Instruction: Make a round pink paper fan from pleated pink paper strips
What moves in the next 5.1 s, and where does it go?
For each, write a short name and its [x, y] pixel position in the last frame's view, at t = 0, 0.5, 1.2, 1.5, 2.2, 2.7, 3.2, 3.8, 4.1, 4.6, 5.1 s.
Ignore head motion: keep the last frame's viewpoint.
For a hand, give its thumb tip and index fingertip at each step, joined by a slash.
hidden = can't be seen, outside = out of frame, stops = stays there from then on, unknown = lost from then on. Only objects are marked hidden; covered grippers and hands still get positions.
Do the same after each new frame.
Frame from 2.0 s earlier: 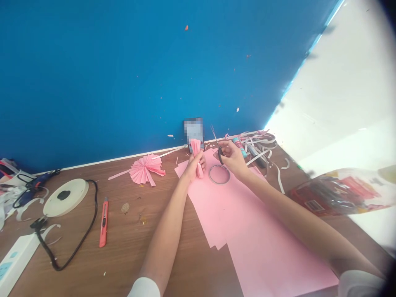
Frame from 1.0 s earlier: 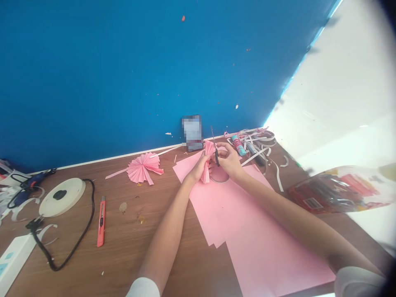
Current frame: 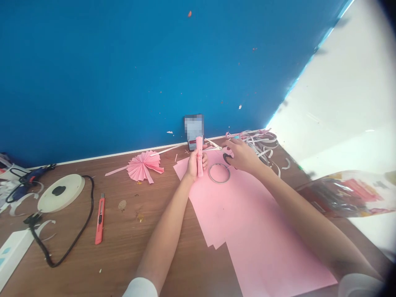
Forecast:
black-handled scissors: [225, 153] [222, 155] [221, 156] [221, 155] [223, 153] [224, 151] [218, 157] [219, 158] [218, 157] [222, 155] [226, 154]
left hand: [199, 149]/[208, 149] [199, 148]/[208, 149] [197, 148]/[206, 149] [197, 147]/[207, 150] [201, 151]/[204, 147] [202, 154]/[202, 149] [191, 147]/[201, 153] [204, 154]/[201, 150] [202, 152]/[203, 150] [198, 151]/[199, 145] [201, 155]/[200, 146]
right hand: [228, 155]/[222, 147] [226, 157]/[220, 150] [225, 159]/[220, 152] [224, 158]/[218, 150] [227, 156]/[221, 148] [228, 154]/[223, 146] [222, 161]/[216, 153] [223, 160]/[219, 155] [222, 161]/[216, 153] [224, 158]/[221, 147] [230, 157]/[230, 155]

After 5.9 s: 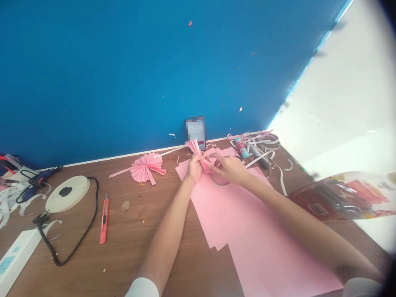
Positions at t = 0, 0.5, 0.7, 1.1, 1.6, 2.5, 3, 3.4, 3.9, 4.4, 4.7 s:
pleated pink paper fan: [201, 157] [203, 152] [203, 152] [204, 153] [204, 153] [207, 154] [207, 153] [211, 153] [213, 154] [207, 152] [207, 153]
left hand: [203, 158]/[201, 155] [206, 152]/[207, 150] [206, 153]/[208, 153] [202, 150]/[206, 147] [203, 151]/[202, 150] [203, 151]/[203, 152] [204, 151]/[204, 152] [209, 154]/[207, 152] [215, 158]/[214, 152] [206, 152]/[206, 151] [203, 151]/[204, 150]
right hand: [212, 166]/[210, 158] [220, 159]/[213, 157] [220, 157]/[214, 157] [219, 157]/[216, 156] [222, 157]/[216, 157] [222, 154]/[217, 149] [223, 153]/[222, 146] [224, 153]/[222, 144] [225, 154]/[217, 146] [222, 154]/[224, 152] [221, 153]/[222, 148]

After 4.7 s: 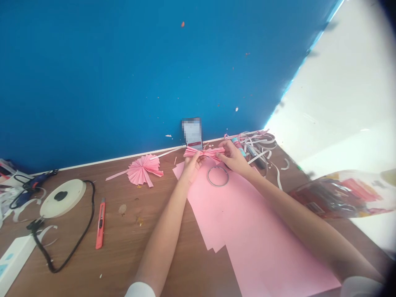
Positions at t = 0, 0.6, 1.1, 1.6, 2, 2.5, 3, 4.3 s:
left hand: [200, 152]/[201, 151] [205, 155]/[203, 153] [203, 154]/[200, 148] [204, 154]/[205, 150] [206, 154]/[209, 156] [212, 157]/[213, 159] [206, 156]/[208, 158] [208, 158]/[208, 166]
right hand: [218, 154]/[219, 149] [214, 158]/[216, 146] [214, 159]/[216, 157] [215, 160]/[215, 156] [214, 162]/[216, 156] [216, 159]/[215, 156] [217, 157]/[213, 154] [217, 155]/[213, 148]

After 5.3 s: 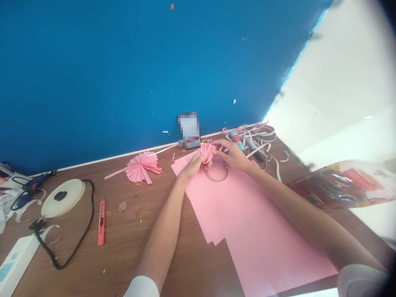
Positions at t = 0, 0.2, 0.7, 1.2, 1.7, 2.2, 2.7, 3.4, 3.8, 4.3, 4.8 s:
left hand: [208, 154]/[208, 164] [212, 157]/[212, 156] [212, 157]/[209, 141] [208, 158]/[210, 151] [211, 161]/[211, 159] [211, 159]/[213, 158] [206, 157]/[209, 156] [207, 155]/[209, 155] [210, 158]/[212, 157] [207, 156]/[208, 157] [207, 159]/[209, 152]
right hand: [214, 152]/[210, 144] [215, 151]/[215, 146] [218, 148]/[218, 147] [215, 154]/[209, 142] [215, 156]/[206, 153] [217, 155]/[211, 154] [214, 155]/[209, 150] [220, 154]/[216, 153] [220, 158]/[215, 158] [210, 151]/[208, 146] [193, 134]/[192, 118]

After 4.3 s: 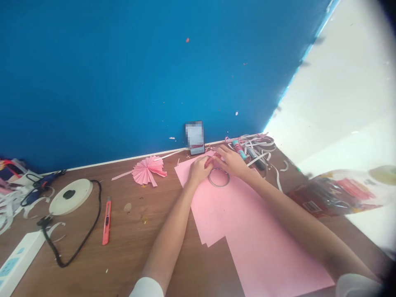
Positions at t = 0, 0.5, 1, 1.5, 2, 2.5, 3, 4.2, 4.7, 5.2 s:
left hand: [211, 162]/[212, 162] [210, 164]/[212, 159] [215, 163]/[215, 161] [211, 163]/[212, 162] [210, 163]/[212, 162] [211, 162]/[212, 161] [210, 159]/[205, 155] [202, 157]/[205, 157] [206, 158]/[208, 157] [207, 157]/[207, 154]
right hand: [214, 157]/[212, 152] [199, 141]/[198, 127] [198, 140]/[196, 127] [200, 145]/[196, 133] [197, 143]/[195, 129] [198, 144]/[195, 134] [207, 139]/[203, 137] [212, 158]/[207, 145] [212, 155]/[208, 155] [214, 153]/[210, 153]

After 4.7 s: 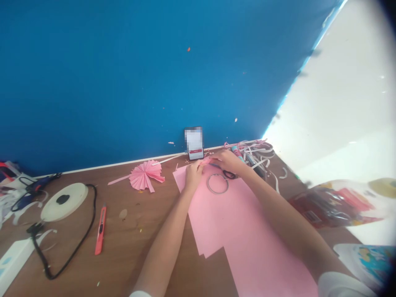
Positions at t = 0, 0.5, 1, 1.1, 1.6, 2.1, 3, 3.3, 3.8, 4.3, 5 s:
pleated pink paper fan: [206, 161] [206, 161] [207, 159] [206, 160] [204, 160] [201, 156] [200, 155] [200, 156] [201, 158] [197, 159] [195, 158]
left hand: [205, 164]/[207, 163] [207, 163]/[207, 160] [207, 163]/[205, 160] [207, 164]/[205, 159] [210, 166]/[208, 160] [204, 162]/[201, 157] [199, 160]/[197, 155] [198, 159]/[196, 155] [199, 159]/[197, 156] [200, 161]/[196, 155] [196, 159]/[192, 152]
right hand: [212, 161]/[207, 161] [214, 159]/[210, 159] [216, 157]/[209, 155] [216, 157]/[209, 154] [210, 162]/[201, 153] [210, 158]/[207, 150] [209, 166]/[208, 162] [208, 167]/[208, 166] [210, 157]/[209, 159] [209, 157]/[208, 160] [208, 160]/[209, 164]

